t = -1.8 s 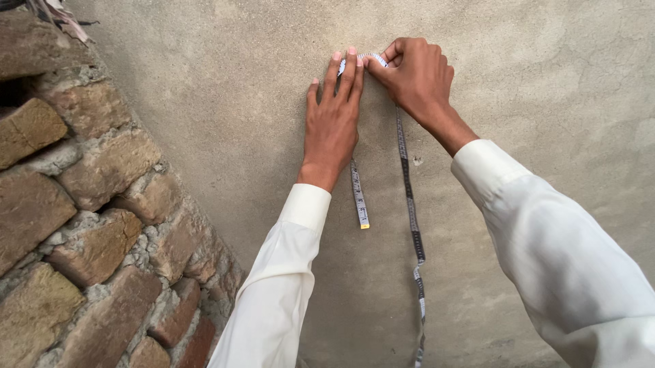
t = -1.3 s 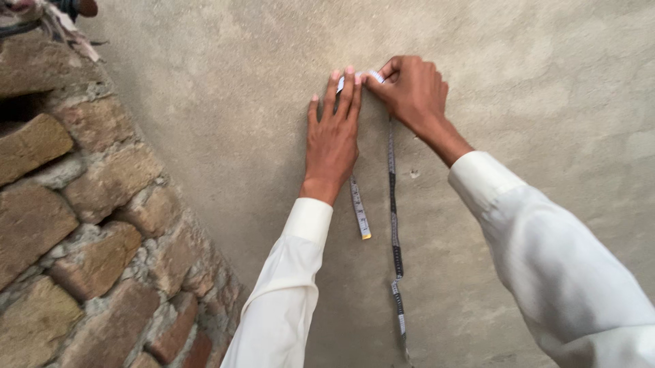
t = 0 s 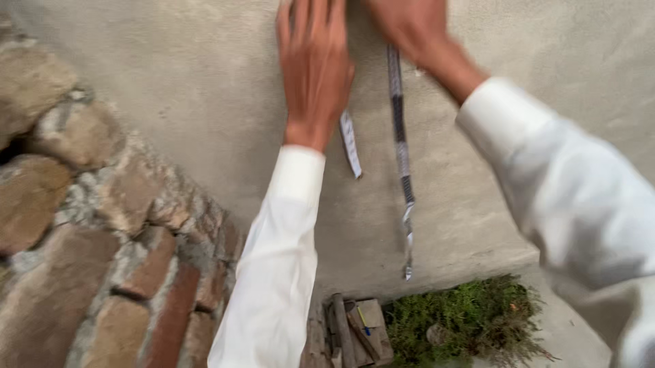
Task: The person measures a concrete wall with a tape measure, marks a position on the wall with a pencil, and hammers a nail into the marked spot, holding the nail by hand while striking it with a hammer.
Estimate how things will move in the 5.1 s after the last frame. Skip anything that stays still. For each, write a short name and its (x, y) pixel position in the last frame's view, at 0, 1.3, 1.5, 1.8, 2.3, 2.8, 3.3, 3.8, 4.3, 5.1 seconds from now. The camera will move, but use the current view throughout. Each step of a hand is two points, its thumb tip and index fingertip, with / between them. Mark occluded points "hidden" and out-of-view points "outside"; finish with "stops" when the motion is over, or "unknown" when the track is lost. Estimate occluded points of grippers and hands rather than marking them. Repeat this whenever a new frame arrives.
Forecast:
flexible measuring tape: (397, 107) (381, 313) (382, 315) (380, 310) (382, 312) (380, 311) (372, 284) (403, 230) (412, 161) (433, 51)
yellow pen: (361, 317) (361, 317) (361, 317) (361, 317) (361, 317) (359, 318) (360, 275) (373, 164) (354, 75) outside
blue pen cap: (367, 331) (367, 331) (367, 331) (367, 331) (368, 322) (369, 311) (369, 298) (374, 197) (370, 117) (404, 15)
left hand: (330, 41)/outside (372, 333)/(374, 333) (366, 335)/(362, 331) (369, 332)/(355, 325) (370, 331)/(355, 325) (369, 328)/(353, 319) (376, 280)/(358, 269) (375, 202)/(367, 189) (360, 96)/(355, 115) (241, 49)/(254, 48)
right hand: outside/(371, 16) (372, 334)/(375, 336) (371, 328)/(372, 331) (365, 319)/(365, 317) (357, 320)/(361, 316) (352, 319)/(356, 320) (357, 282)/(361, 282) (369, 187)/(368, 184) (366, 79)/(357, 99) outside

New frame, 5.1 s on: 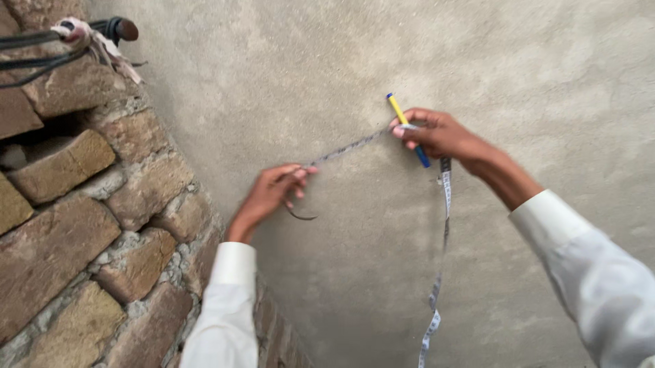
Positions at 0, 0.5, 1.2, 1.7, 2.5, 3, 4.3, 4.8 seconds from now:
flexible measuring tape: (446, 179) (448, 170) (384, 125) (383, 124) (376, 112) (380, 113) (412, 107) (432, 109)
yellow pen: (403, 120) (430, 101) (416, 118) (414, 111) (423, 92) (428, 94) (424, 95) (454, 87)
blue pen cap: (423, 156) (447, 140) (427, 156) (423, 154) hidden hidden hidden (438, 118)
left hand: (304, 169)/(312, 167) (246, 169)/(250, 164) (205, 168)/(200, 161) (193, 182)/(187, 165) (188, 175)/(187, 171) (189, 171)/(190, 169) (383, 153)/(391, 114) (395, 143)/(393, 109)
right hand: (396, 132)/(394, 137) (425, 115)/(421, 112) (396, 123)/(403, 128) (393, 121)/(403, 125) (387, 110)/(420, 113) (392, 111)/(421, 114) (400, 109)/(421, 105) (464, 56)/(453, 77)

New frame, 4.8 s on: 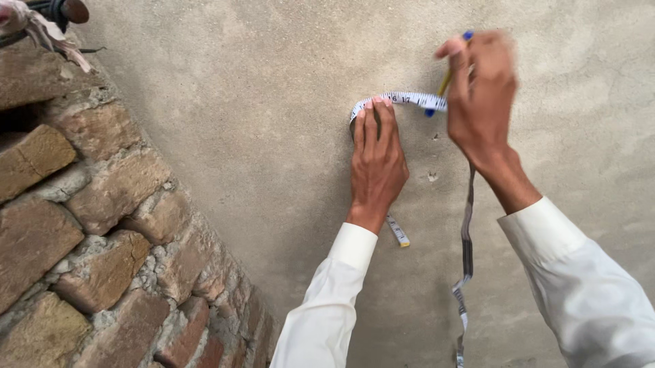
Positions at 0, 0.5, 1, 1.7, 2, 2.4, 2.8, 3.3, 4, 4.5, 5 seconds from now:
flexible measuring tape: (425, 101) (416, 178) (389, 191) (398, 179) (396, 160) (392, 148) (392, 160) (403, 162) (404, 175) (399, 169) (389, 159)
yellow pen: (448, 77) (423, 101) (434, 112) (430, 98) (438, 77) (452, 52) (454, 57) (429, 81) (426, 82) (417, 66) (409, 62)
blue pen cap: (431, 110) (392, 105) (407, 139) (379, 115) (388, 98) (380, 92) (377, 108) (386, 115) (384, 123) (383, 111) (375, 104)
left hand: (386, 137)/(384, 101) (387, 139)/(389, 112) (372, 140)/(380, 106) (393, 122)/(381, 109) (382, 105)/(383, 97) (386, 100)/(376, 92) (393, 114)/(388, 99) (381, 119)/(393, 106) (390, 126)/(389, 113) (378, 117)/(385, 105) (372, 111)/(379, 95)
right hand: (459, 42)/(448, 67) (441, 77)/(428, 102) (444, 81)/(420, 114) (426, 83)/(404, 107) (416, 75)/(406, 86) (447, 44)/(428, 53) (440, 49)/(420, 48) (414, 76)/(401, 69) (405, 81)/(403, 76) (396, 68)/(398, 62) (387, 66)/(390, 61)

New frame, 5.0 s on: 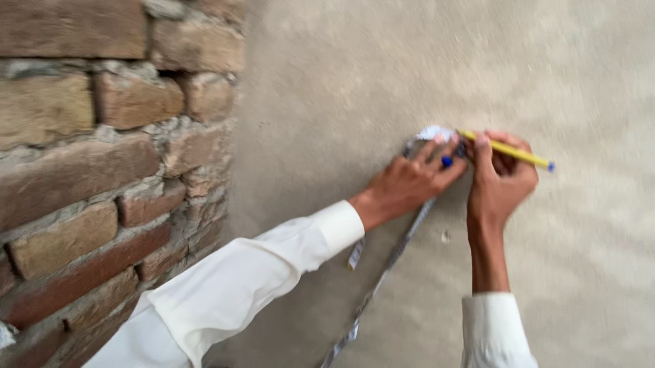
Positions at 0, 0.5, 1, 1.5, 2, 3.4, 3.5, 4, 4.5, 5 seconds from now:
flexible measuring tape: (422, 215) (424, 220) (425, 221) (426, 224) (424, 231) (424, 229) (424, 228) (420, 239) stops
yellow pen: (506, 149) (505, 158) (505, 160) (506, 163) (506, 168) (504, 167) (502, 169) (497, 175) stops
blue pen cap: (446, 160) (443, 168) (442, 171) (442, 174) (439, 178) (440, 179) (440, 179) (434, 185) stops
left hand: (438, 164)/(456, 156) (434, 168)/(448, 166) (433, 172)/(449, 168) (432, 175)/(446, 172) (433, 180)/(451, 174) (434, 182)/(454, 171) (433, 183)/(453, 171) (427, 189)/(449, 176) (432, 190)/(451, 177) (433, 192)/(456, 178)
right hand: (484, 138)/(490, 136) (484, 145)/(488, 143) (485, 147)/(489, 144) (483, 151)/(495, 147) (482, 154)/(492, 154) (480, 155)/(492, 155) (479, 157)/(490, 156) (473, 163)/(484, 163) stops

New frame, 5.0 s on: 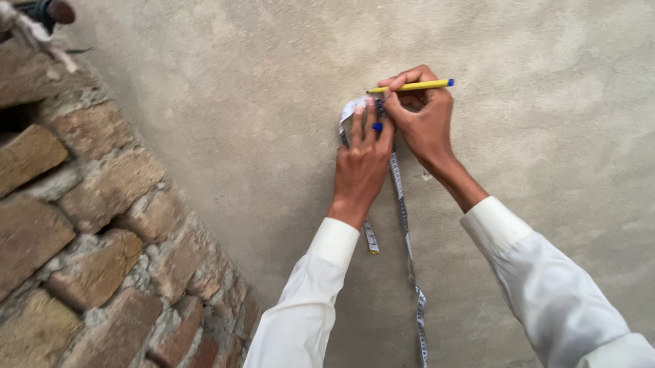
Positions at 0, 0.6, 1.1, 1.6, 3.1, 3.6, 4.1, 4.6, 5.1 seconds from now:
flexible measuring tape: (396, 176) (395, 167) (392, 162) (390, 165) (391, 163) (392, 166) stops
yellow pen: (411, 86) (412, 72) (410, 67) (409, 69) (407, 71) stops
blue pen cap: (377, 126) (383, 115) (380, 109) (379, 110) stops
left hand: (377, 134)/(385, 110) (380, 118)/(385, 107) stops
right hand: (388, 90)/(395, 86) (390, 75)/(397, 71) (387, 72)/(395, 67) (385, 73)/(393, 69) (383, 74)/(391, 71) (384, 75)/(391, 73) stops

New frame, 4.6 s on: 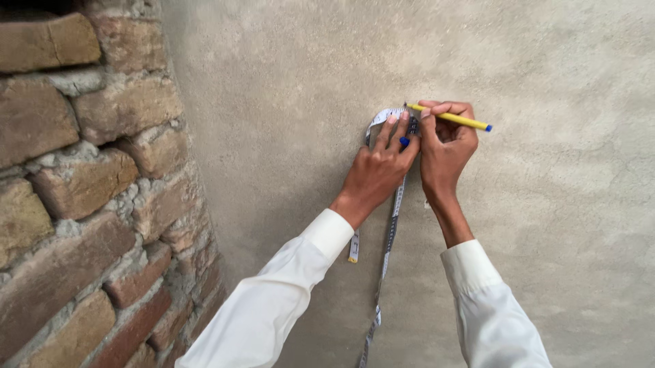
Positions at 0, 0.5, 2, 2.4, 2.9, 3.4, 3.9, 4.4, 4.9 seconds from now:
flexible measuring tape: (398, 199) (398, 198) (371, 342) hidden hidden hidden hidden hidden hidden
yellow pen: (449, 117) (449, 118) (459, 113) (460, 111) (456, 118) (453, 118) (441, 122) (436, 126) (449, 117)
blue pen cap: (404, 142) (403, 141) (407, 119) (399, 118) (396, 119) (398, 119) (399, 121) (397, 130) (405, 116)
left hand: (400, 145)/(407, 137) (401, 145)/(407, 138) (413, 128)/(410, 109) (406, 124)/(402, 105) (404, 128)/(399, 109) (405, 129)/(402, 108) (400, 127)/(400, 111) (397, 132)/(396, 120) (404, 128)/(401, 104)
right hand: (427, 109)/(434, 110) (427, 113)/(435, 112) (441, 107)/(443, 107) (449, 104)/(448, 102) (437, 112)/(441, 111) (433, 113)/(436, 112) (411, 122)/(412, 119) (406, 132)/(407, 126) (426, 121)/(426, 108)

